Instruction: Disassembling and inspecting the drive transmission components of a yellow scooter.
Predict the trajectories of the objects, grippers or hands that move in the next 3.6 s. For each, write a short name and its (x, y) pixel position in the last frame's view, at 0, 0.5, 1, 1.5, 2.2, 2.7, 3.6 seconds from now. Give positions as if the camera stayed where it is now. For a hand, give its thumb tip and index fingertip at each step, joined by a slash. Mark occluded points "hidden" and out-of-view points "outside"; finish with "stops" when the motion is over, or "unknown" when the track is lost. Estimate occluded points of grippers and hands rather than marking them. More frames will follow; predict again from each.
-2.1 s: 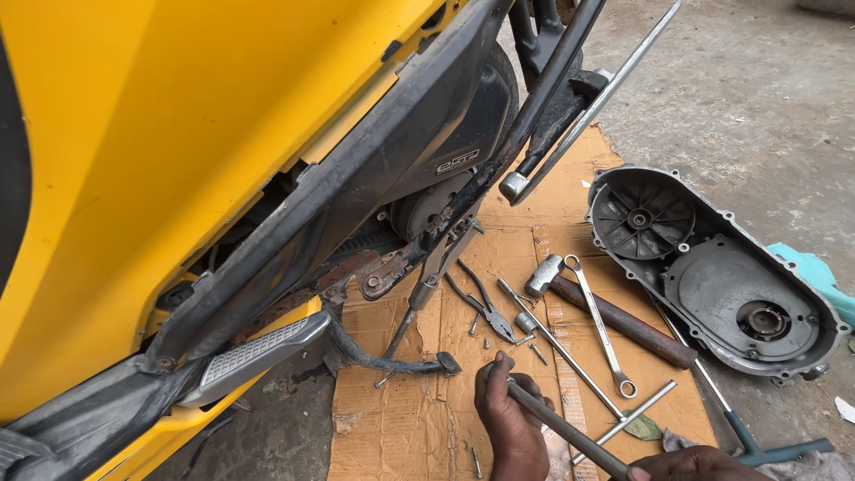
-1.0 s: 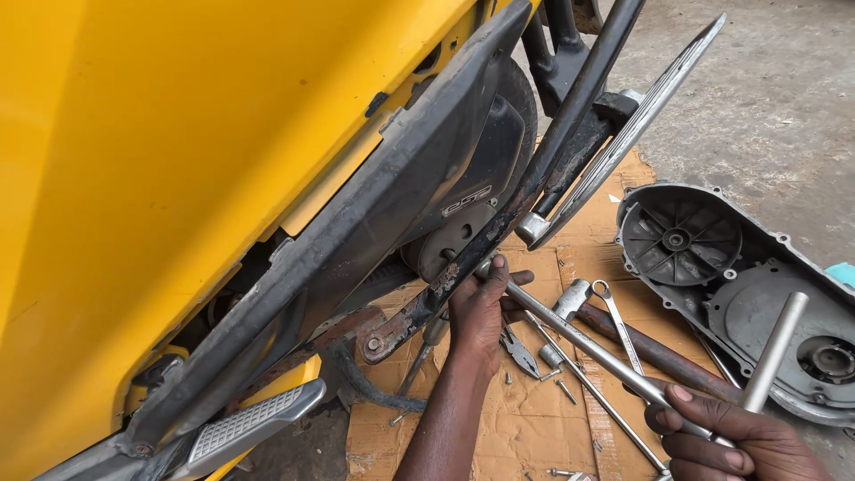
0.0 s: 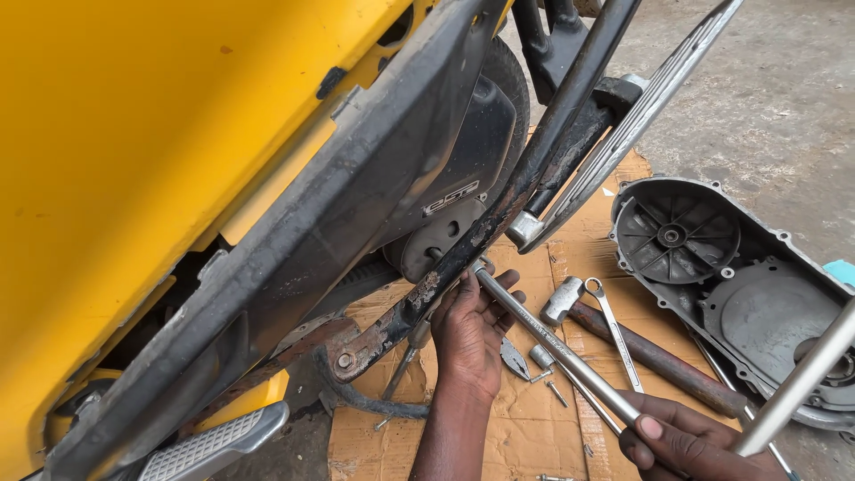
large steel T-handle socket wrench: (601, 387) (602, 383) (599, 376) (602, 378) (603, 376) (599, 375) (575, 386)
silver clutch holder tool: (419, 334) (419, 334) (419, 341) (451, 302) (458, 293) stops
left hand: (462, 266)/(488, 266) (541, 343)/(553, 348) (445, 271)/(471, 277) (463, 284)/(446, 279) (441, 275)/(428, 279) (451, 286)/(433, 284) (476, 299)/(441, 276)
right hand: (653, 420)/(632, 408) (645, 417)/(634, 396) (642, 413)/(637, 392) (656, 414)/(639, 394) (657, 409)/(640, 391) (644, 418)/(643, 401) (615, 420)/(614, 410)

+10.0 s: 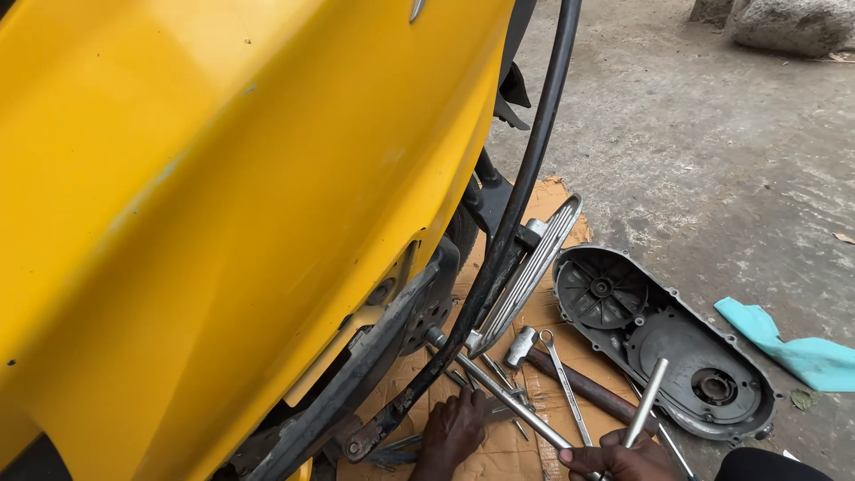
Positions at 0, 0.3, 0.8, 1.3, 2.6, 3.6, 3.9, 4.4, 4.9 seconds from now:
large steel T-handle socket wrench: (541, 430) (551, 430) (580, 444) (602, 444) (605, 458) stops
silver clutch holder tool: (486, 414) (453, 412) (438, 423) (432, 450) hidden (446, 386) (443, 392) (438, 391) (439, 380)
left hand: (475, 418)/(471, 402) (447, 426)/(441, 413) (451, 469)/(434, 458) (473, 465)/(457, 445) (438, 381)/(435, 377) (411, 332)/(425, 333) (420, 323)/(424, 327) (445, 351)/(425, 345) (433, 356)/(405, 342)

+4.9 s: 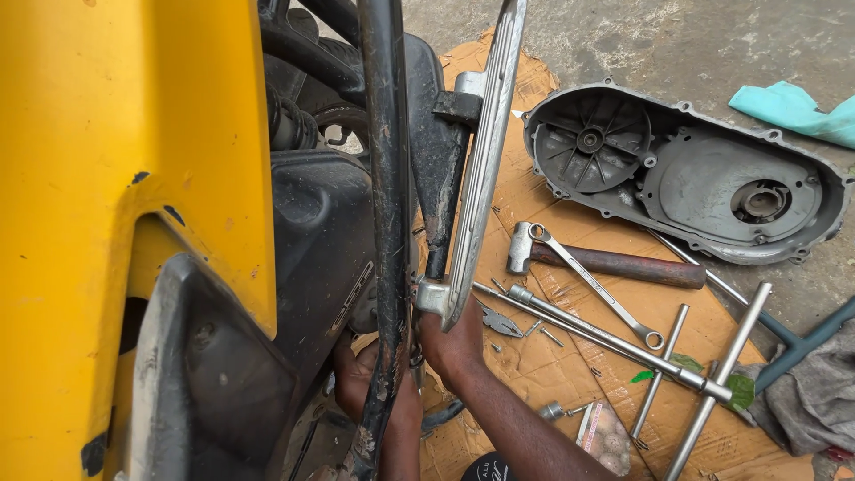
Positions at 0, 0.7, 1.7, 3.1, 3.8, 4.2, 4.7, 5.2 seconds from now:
large steel T-handle socket wrench: (636, 353) (636, 353) (623, 359) (624, 373) (594, 367) (581, 369) (578, 382) (585, 374)
silver clutch holder tool: (415, 358) (423, 358) (410, 359) hidden (402, 429) (401, 411) (402, 419) (403, 422)
left hand: (396, 333)/(356, 329) (410, 332)/(344, 336) (392, 355)/(389, 325) (395, 317)/(383, 296) (392, 371)/(389, 328) (385, 355)/(387, 319) (387, 353)/(392, 315) (393, 357)/(390, 313)
right hand: (429, 304)/(433, 295) (422, 301)/(423, 292) (708, 384)/(767, 393) (726, 421)/(694, 405) (674, 403)/(652, 390) (649, 407)/(634, 397) (646, 411)/(630, 401) (646, 403)/(626, 394)

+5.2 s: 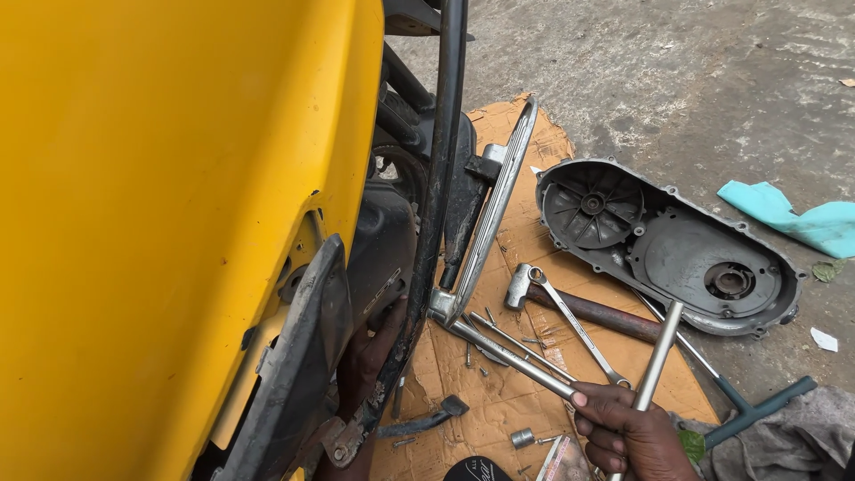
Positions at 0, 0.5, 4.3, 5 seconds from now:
left hand: (402, 329)/(406, 295) (410, 318)/(406, 299) (600, 471)/(582, 465) (603, 477)/(584, 467)
right hand: (585, 402)/(574, 398) (582, 399)/(573, 398) (651, 300)/(638, 284) (655, 304)/(641, 288)

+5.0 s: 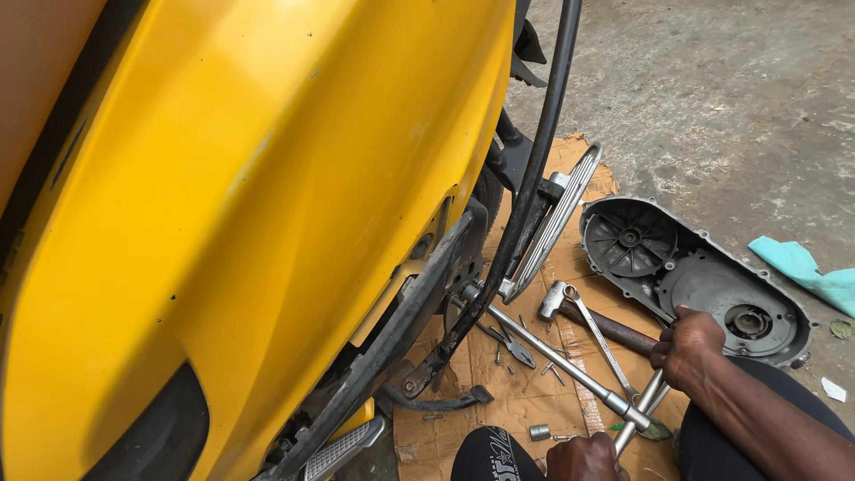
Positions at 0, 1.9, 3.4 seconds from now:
large steel T-handle socket wrench: (577, 374) (561, 366) (575, 391)
left hand: (619, 470)/(602, 460) (560, 358)/(593, 383) (454, 293)/(462, 287)

